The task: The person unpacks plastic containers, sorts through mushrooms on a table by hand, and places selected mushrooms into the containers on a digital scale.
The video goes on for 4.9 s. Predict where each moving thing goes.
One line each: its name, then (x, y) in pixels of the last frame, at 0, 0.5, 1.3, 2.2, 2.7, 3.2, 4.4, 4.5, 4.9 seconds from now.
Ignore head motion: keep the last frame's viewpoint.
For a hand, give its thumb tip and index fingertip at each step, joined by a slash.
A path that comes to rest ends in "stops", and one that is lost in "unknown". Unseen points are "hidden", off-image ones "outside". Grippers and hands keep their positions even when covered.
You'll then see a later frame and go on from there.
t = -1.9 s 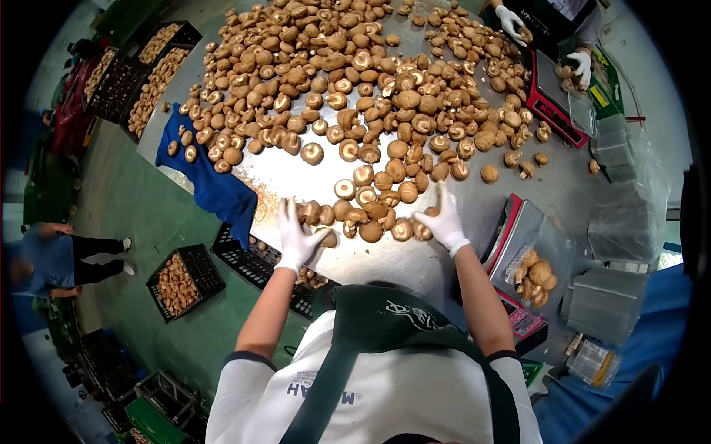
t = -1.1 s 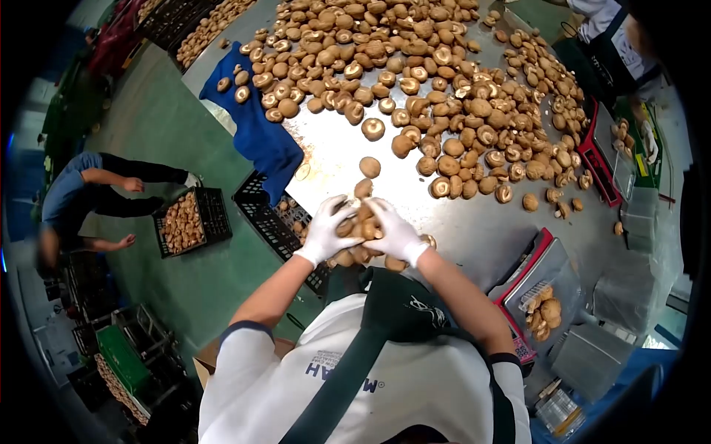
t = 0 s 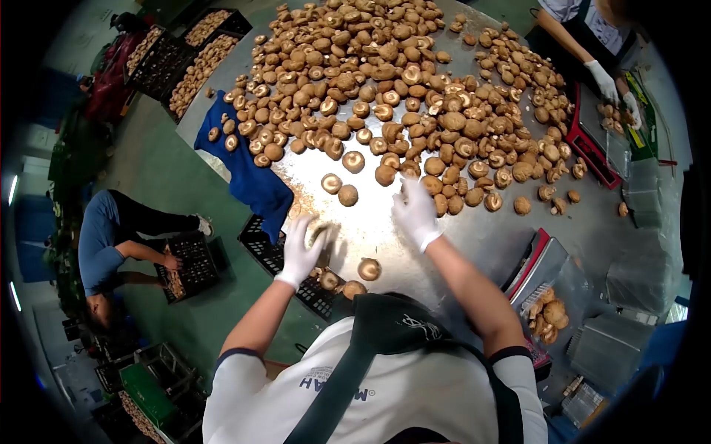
handful of brown mushrooms: hidden (356, 202) (385, 229) (370, 257) hidden hidden hidden hidden hidden
small handful of brown mushrooms: hidden hidden hidden hidden hidden (434, 212) (454, 230) (455, 229) (334, 264)
left hand: (324, 235)/(314, 216) (369, 206)/(354, 183) (363, 200)/(390, 213) (374, 275)/(374, 238) (308, 245)/(303, 223) (408, 157)/(403, 126) (441, 144)/(435, 132) (436, 148)/(430, 139) (298, 253)/(297, 251)
right hand: (390, 203)/(397, 180) (417, 188)/(420, 162) (493, 245)/(488, 230) (377, 278)/(378, 235) (397, 229)/(406, 203) (426, 226)/(432, 205) (442, 236)/(461, 218) (442, 234)/(458, 218) (354, 267)/(353, 236)

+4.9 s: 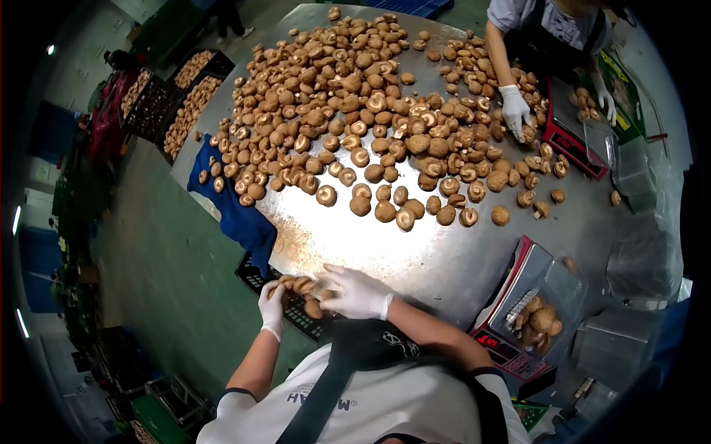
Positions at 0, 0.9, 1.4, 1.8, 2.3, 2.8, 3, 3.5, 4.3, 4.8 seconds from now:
heap of brown mushrooms: hidden hidden (448, 154) (430, 170) (416, 234) (404, 260) (408, 247) (398, 254) hidden hidden
handful of shiitake mushrooms: hidden hidden hidden hidden hidden hidden hidden (369, 199) (399, 242) (403, 264)
left hand: (284, 284)/(283, 282) (298, 208)/(283, 190) (419, 134)/(403, 104) (419, 162)/(419, 142) (399, 240)/(404, 212) (388, 270)/(381, 243) (392, 243)/(386, 224) (374, 210)/(368, 191) (382, 237)/(398, 228) (386, 244)/(408, 245)
right hand: (328, 294)/(326, 265) (343, 263)/(341, 246) (510, 177)/(528, 174) (444, 169)/(455, 149) (430, 234)/(437, 211) (414, 293)/(434, 269) (417, 247)/(426, 228) (413, 192)/(410, 185) (448, 246)/(446, 225) (411, 285)/(414, 256)

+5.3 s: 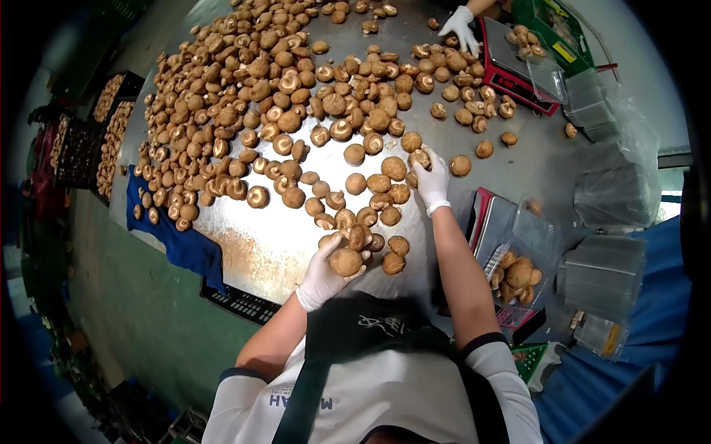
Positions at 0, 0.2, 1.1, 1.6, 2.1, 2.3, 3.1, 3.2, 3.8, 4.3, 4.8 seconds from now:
handful of shiitake mushrooms: (349, 253) (352, 248) (386, 267) (379, 284) (382, 298) (406, 290) (539, 298) hidden hidden hidden hidden
brown shiitake mushroom: hidden hidden hidden hidden hidden hidden hidden hidden (417, 308) (527, 306) (535, 289)
left hand: (336, 234)/(354, 230) (345, 226)/(357, 220) (394, 283)/(387, 257) (355, 253)/(401, 262) (364, 268)/(407, 280) (405, 287)/(412, 285) (551, 300)/(551, 271) (563, 292)/(557, 261) (411, 295)/(420, 284) (516, 307)/(526, 288) (486, 250)/(489, 225)
right hand: (419, 162)/(426, 147) (428, 166)/(421, 158) (418, 258)/(410, 244) (401, 283)/(401, 262) (408, 276)/(407, 275) (421, 312)/(438, 276) (537, 313)/(550, 301) (543, 318)/(552, 307) (543, 331)/(539, 325) (539, 327)/(540, 317) (543, 320)/(546, 312)

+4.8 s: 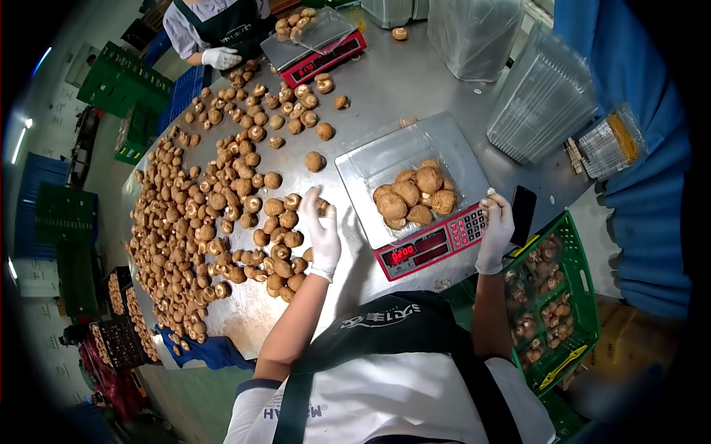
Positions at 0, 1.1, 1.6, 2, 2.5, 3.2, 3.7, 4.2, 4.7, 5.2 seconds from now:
clear plastic clamshell container: (411, 189) (410, 189) (407, 189) (404, 193) (398, 192) (412, 196) (556, 304) hidden hidden hidden
left hand: (331, 208)/(319, 190) (323, 139)/(334, 141) (378, 226)/(369, 204) (369, 222)/(366, 220) (347, 234)/(348, 228) (391, 193)/(375, 170) (420, 299)/(430, 276) (355, 317)/(351, 301) (310, 339)/(304, 329) (273, 262)/(262, 255)
right hand: (493, 202)/(489, 193) (466, 186)/(472, 164) (479, 188)/(470, 172) (457, 204)/(449, 189) (472, 214)/(469, 201) (451, 253)/(456, 239) (554, 308)/(567, 315) (567, 206)/(580, 196) (581, 78)/(575, 77) (510, 164)/(507, 152)

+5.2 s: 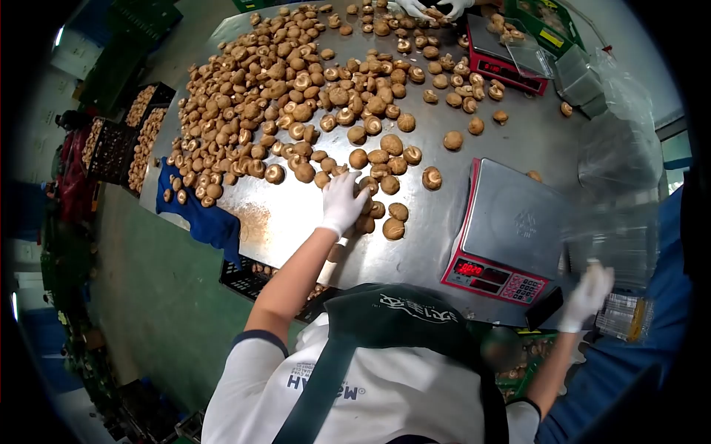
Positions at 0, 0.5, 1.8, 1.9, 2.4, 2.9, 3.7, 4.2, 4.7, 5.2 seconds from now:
clear plastic clamshell container: (605, 239) (526, 243) stops
pair of brown mushrooms: hidden (356, 184) (368, 162) (363, 171) (351, 187) (375, 184) (342, 182) (412, 225) (518, 252) (507, 261)
left hand: (366, 191)/(359, 177) (352, 179)/(358, 176) (373, 167)/(362, 139) (366, 170)/(361, 147) (347, 173)/(355, 167) (365, 181)/(369, 174) (335, 162)/(347, 157) (400, 245)/(395, 189) (354, 230)/(355, 209) (375, 176)/(376, 150)
right hand: (593, 274)/(597, 265) (440, 250)/(444, 228) (380, 154)/(375, 155) (399, 146)/(396, 149) (435, 126)/(416, 128) (391, 135)/(395, 140) (408, 133)/(382, 135) (400, 224)/(403, 205) (522, 246)/(533, 234) (402, 160)/(405, 146)

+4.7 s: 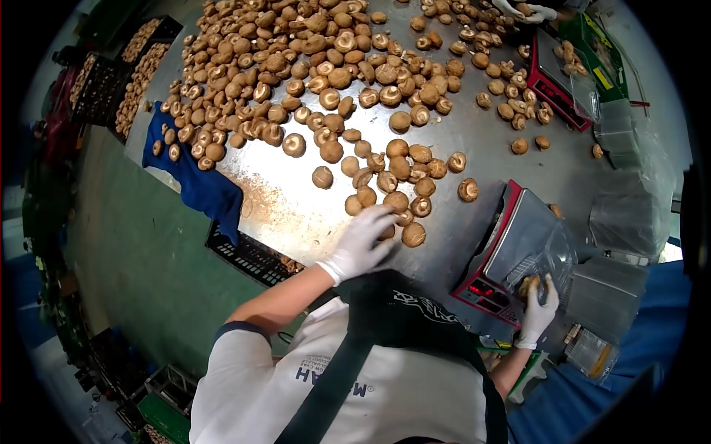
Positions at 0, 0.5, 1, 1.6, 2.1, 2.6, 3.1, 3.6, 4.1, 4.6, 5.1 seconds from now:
brown shiitake mushroom: hidden hidden hidden hidden hidden (375, 212) (349, 231) (376, 274) (433, 246) hidden hidden
bunch of brown mushrooms: hidden hidden hidden hidden hidden hidden hidden (370, 242) (370, 242) (318, 266) hidden
left hand: (388, 239)/(394, 216) (414, 176)/(422, 147) (382, 198)/(395, 167) (347, 267)/(321, 221) (391, 217)/(396, 198) (360, 212)/(363, 205) (337, 229)/(354, 215) (371, 254)/(384, 261) (356, 264)/(339, 222) (319, 274)/(289, 236) (323, 232)/(278, 194)
right hand: (539, 287)/(550, 277) (445, 165)/(450, 149) (461, 182)/(464, 166) (449, 242)/(466, 211) (422, 276)/(433, 249) (424, 263)/(421, 262) (422, 222)/(429, 204) (381, 281)/(381, 271) (415, 258)/(438, 223) (330, 287)/(315, 251) (414, 219)/(453, 180)

